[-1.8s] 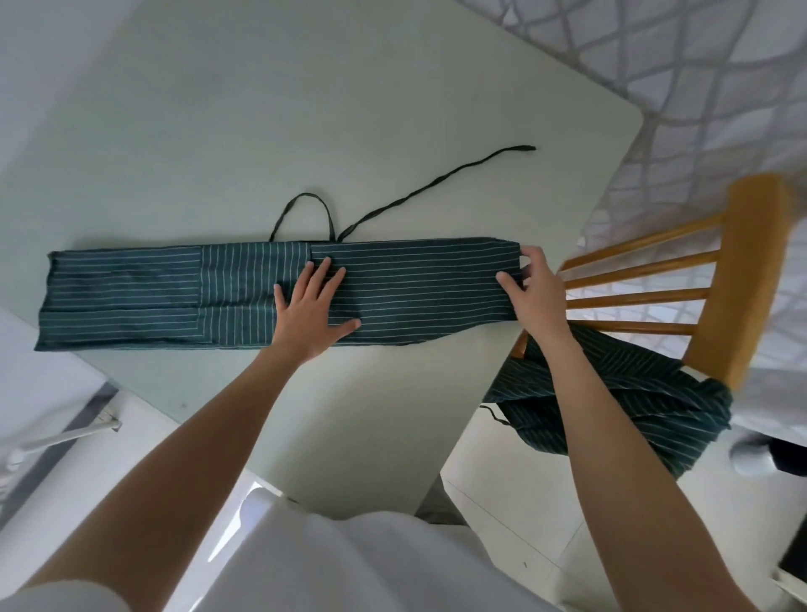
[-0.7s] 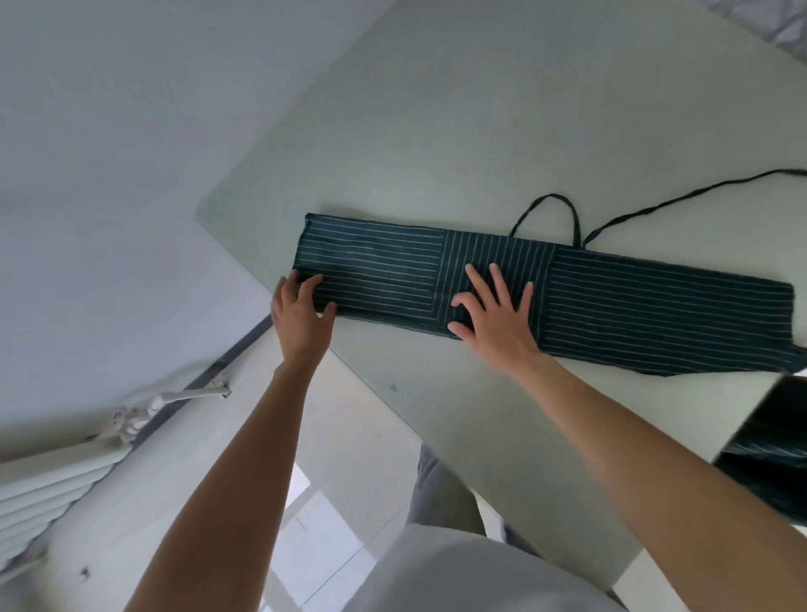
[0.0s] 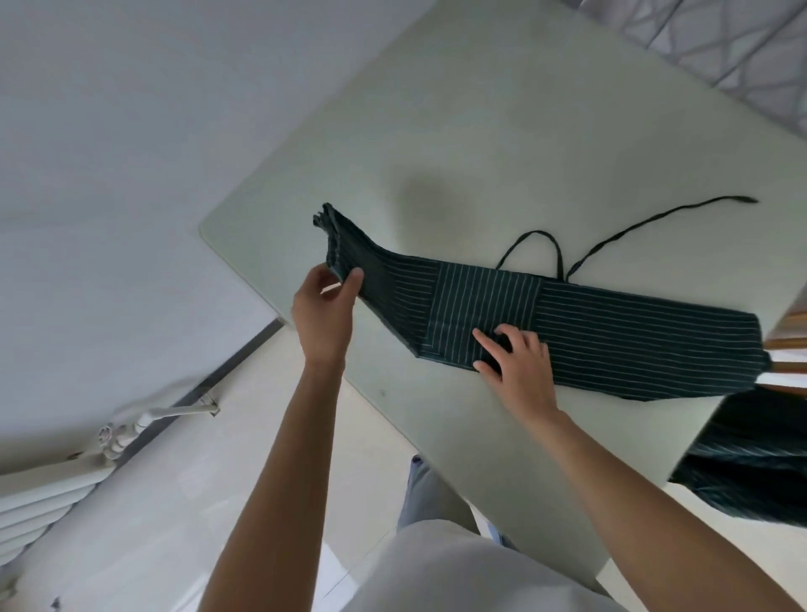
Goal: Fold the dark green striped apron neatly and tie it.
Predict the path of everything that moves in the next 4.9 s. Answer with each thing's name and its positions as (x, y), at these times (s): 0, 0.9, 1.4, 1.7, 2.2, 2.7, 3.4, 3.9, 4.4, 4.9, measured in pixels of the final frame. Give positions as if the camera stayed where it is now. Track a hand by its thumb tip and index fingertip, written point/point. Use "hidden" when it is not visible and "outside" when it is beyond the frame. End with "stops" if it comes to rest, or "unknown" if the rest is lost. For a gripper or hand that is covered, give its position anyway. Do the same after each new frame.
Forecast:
dark green striped apron: (536, 323) (630, 343) (645, 348) (645, 349) (623, 357) (596, 322) (636, 351) (682, 355) (676, 339) (682, 341)
left hand: (355, 269)/(351, 273) (537, 385)/(493, 331) (514, 372)/(533, 338) (508, 364)/(527, 338) (521, 340)/(503, 326) (491, 343)/(470, 330) (517, 412)/(539, 386) (625, 384)/(625, 378) (690, 278)/(684, 271) (660, 357)/(660, 319)
right hand: (480, 358)/(480, 332) (717, 355)/(728, 338) (755, 369)/(762, 361) (762, 368)/(765, 370) (717, 395)/(734, 395) (711, 290)/(728, 272) (659, 406)/(655, 374) (672, 417)/(679, 408) (703, 391)/(705, 394) (711, 399)/(711, 370)

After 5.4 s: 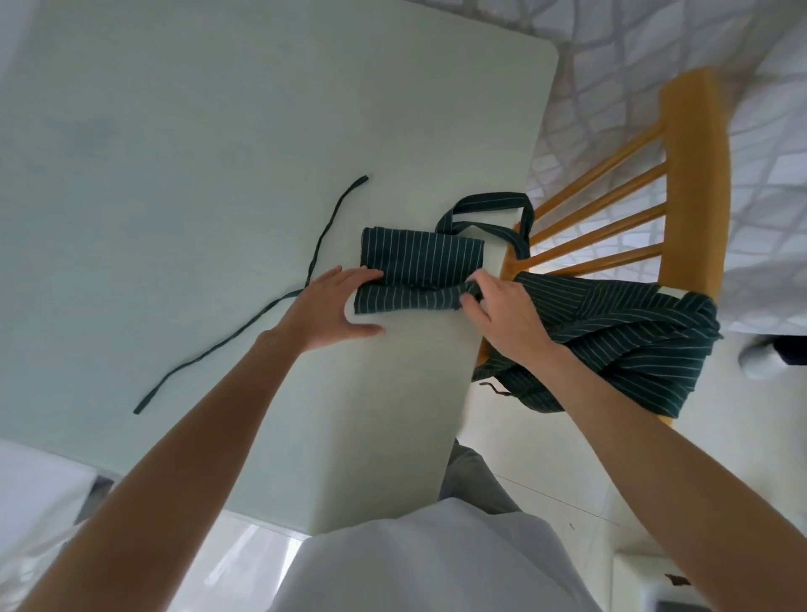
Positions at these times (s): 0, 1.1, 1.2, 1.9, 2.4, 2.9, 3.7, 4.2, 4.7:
dark green striped apron: (420, 269) (397, 326) (395, 325) (380, 325) (405, 374) (411, 335) (421, 331) (433, 361) (378, 339)
left hand: (386, 327)/(381, 270) (409, 361)/(393, 313) (407, 360)/(389, 312) (379, 364)/(354, 310) (397, 403)/(381, 371) (355, 356)/(369, 349) (382, 395)/(374, 373) (367, 416)/(371, 400) (360, 406)/(376, 403)
right hand: (460, 291)/(463, 292) (429, 349)/(429, 325) (416, 348)/(408, 319) (405, 359)/(390, 296) (422, 394)/(415, 354) (419, 368)/(430, 326) (444, 353)/(436, 312) (456, 346)/(431, 315) (414, 415)/(381, 348)

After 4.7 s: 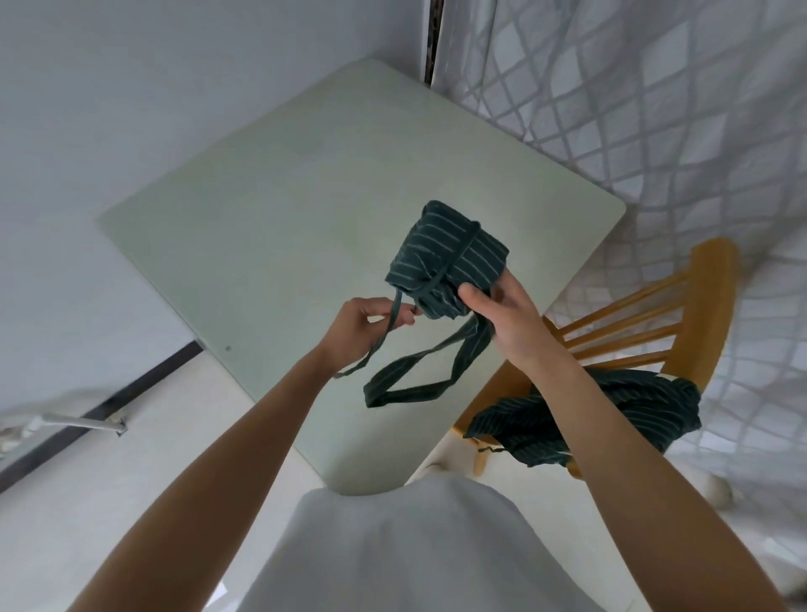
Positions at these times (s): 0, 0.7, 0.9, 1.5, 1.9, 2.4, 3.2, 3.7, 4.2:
dark green striped apron: (446, 259) (414, 350) (397, 296) (398, 289) (394, 296) (399, 297) (394, 311) (391, 314) (388, 318)
left hand: (407, 319)/(418, 320) (395, 305)/(390, 306) (370, 279)/(370, 284) (382, 293)/(385, 285) (360, 308)/(365, 304) (358, 344)/(366, 338) (354, 317)/(366, 309) (369, 315)/(369, 312) (365, 318)/(371, 312)
right hand: (454, 289)/(449, 255) (428, 361)/(416, 333) (399, 302)/(404, 291) (404, 293)/(429, 286) (407, 296)/(403, 301) (414, 317)/(399, 312) (370, 315)/(371, 318) (381, 307)/(375, 304) (375, 317)/(371, 313)

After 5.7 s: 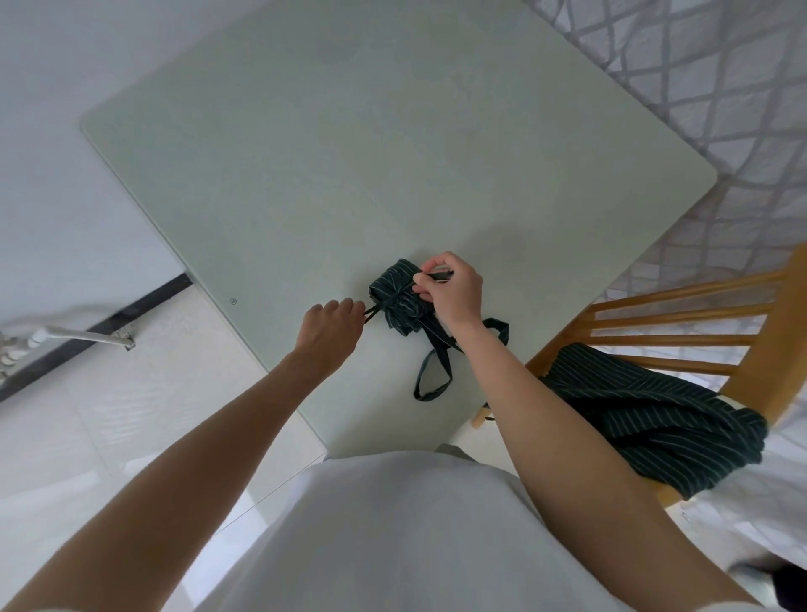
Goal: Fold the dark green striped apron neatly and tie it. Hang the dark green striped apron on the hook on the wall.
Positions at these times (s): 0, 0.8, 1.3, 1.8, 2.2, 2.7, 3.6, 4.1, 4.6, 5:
dark green striped apron: (402, 297) (408, 295) (411, 301) (366, 308) (181, 275) outside outside hidden hidden outside
left hand: (351, 332)/(346, 329) (394, 317)/(394, 289) (471, 401)/(462, 361) (357, 296)/(362, 307) (158, 195)/(171, 209) outside unknown
right hand: (420, 278)/(422, 275) (429, 316)/(425, 283) (477, 340)/(478, 322) (368, 297)/(350, 258) (162, 142)/(181, 160) outside unknown

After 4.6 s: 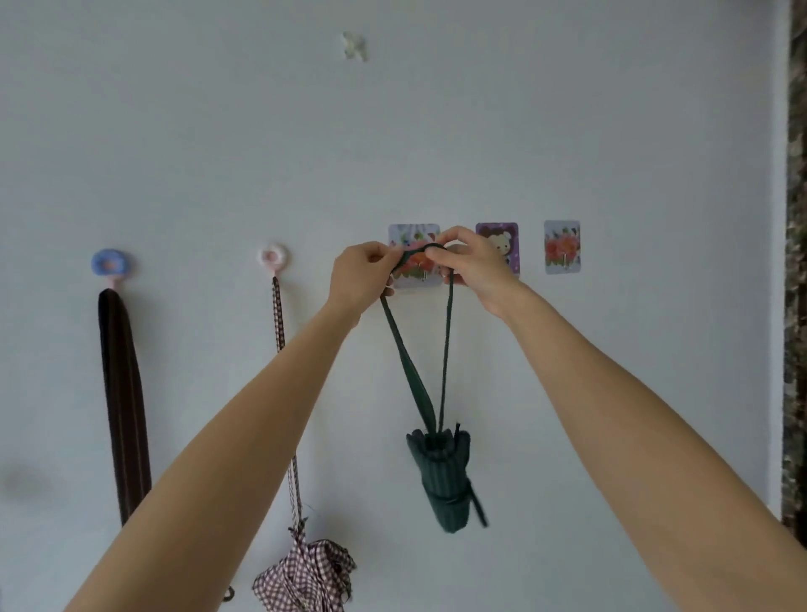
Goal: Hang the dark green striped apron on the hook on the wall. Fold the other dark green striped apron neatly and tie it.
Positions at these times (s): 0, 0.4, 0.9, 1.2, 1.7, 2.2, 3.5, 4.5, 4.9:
dark green striped apron: (443, 474) (461, 496) (431, 527) (449, 520) (434, 524) (444, 516) hidden hidden outside
left hand: (396, 246)/(400, 266) (414, 279)/(404, 300) (444, 473)/(409, 461) (447, 489)/(436, 457) (427, 494)/(419, 469) (428, 507)/(411, 472) unknown
right hand: (426, 256)/(435, 251) (430, 300)/(435, 299) (440, 529)/(442, 492) (448, 526)/(467, 477) (433, 501)/(448, 497) (464, 508)/(467, 476) unknown

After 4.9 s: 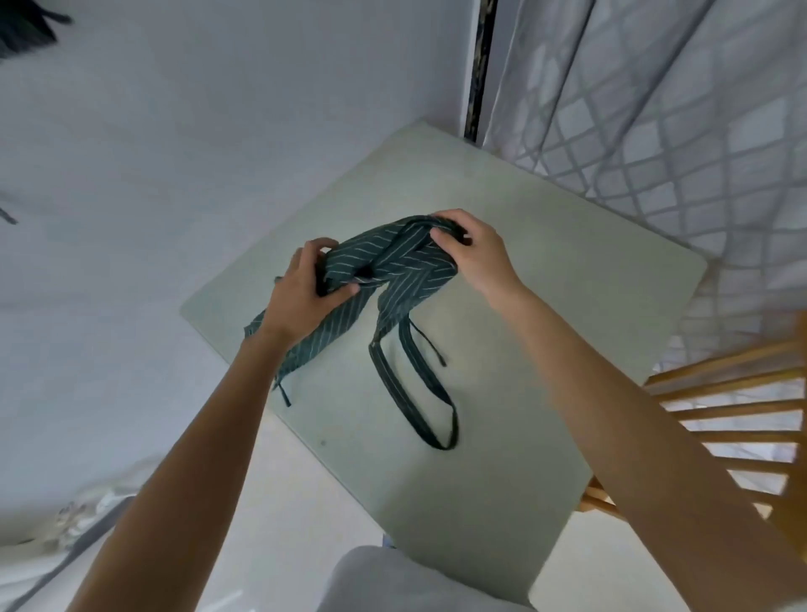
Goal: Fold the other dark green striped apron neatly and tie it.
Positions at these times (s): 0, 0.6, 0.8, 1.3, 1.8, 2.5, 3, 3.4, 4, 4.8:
dark green striped apron: (378, 268) (386, 358) (403, 351) (399, 353) (429, 289) (432, 295) (426, 252) (418, 268) (402, 267) (416, 290)
left hand: (359, 284)/(336, 249) (347, 296)/(345, 293) (350, 317)/(356, 287) (353, 289)/(352, 283) (395, 180)/(396, 180) (424, 252)/(413, 217) (482, 274)/(467, 259) (442, 292)/(458, 284) (475, 338)/(482, 324) (489, 388)/(472, 392)
right hand: (433, 232)/(425, 223) (457, 298)/(452, 301) (493, 296)/(490, 289) (449, 337)/(430, 316) (525, 188)/(515, 181) (473, 263)/(495, 225) (553, 258)/(556, 257) (506, 331)/(521, 321) (577, 311)/(581, 302) (622, 388)/(604, 382)

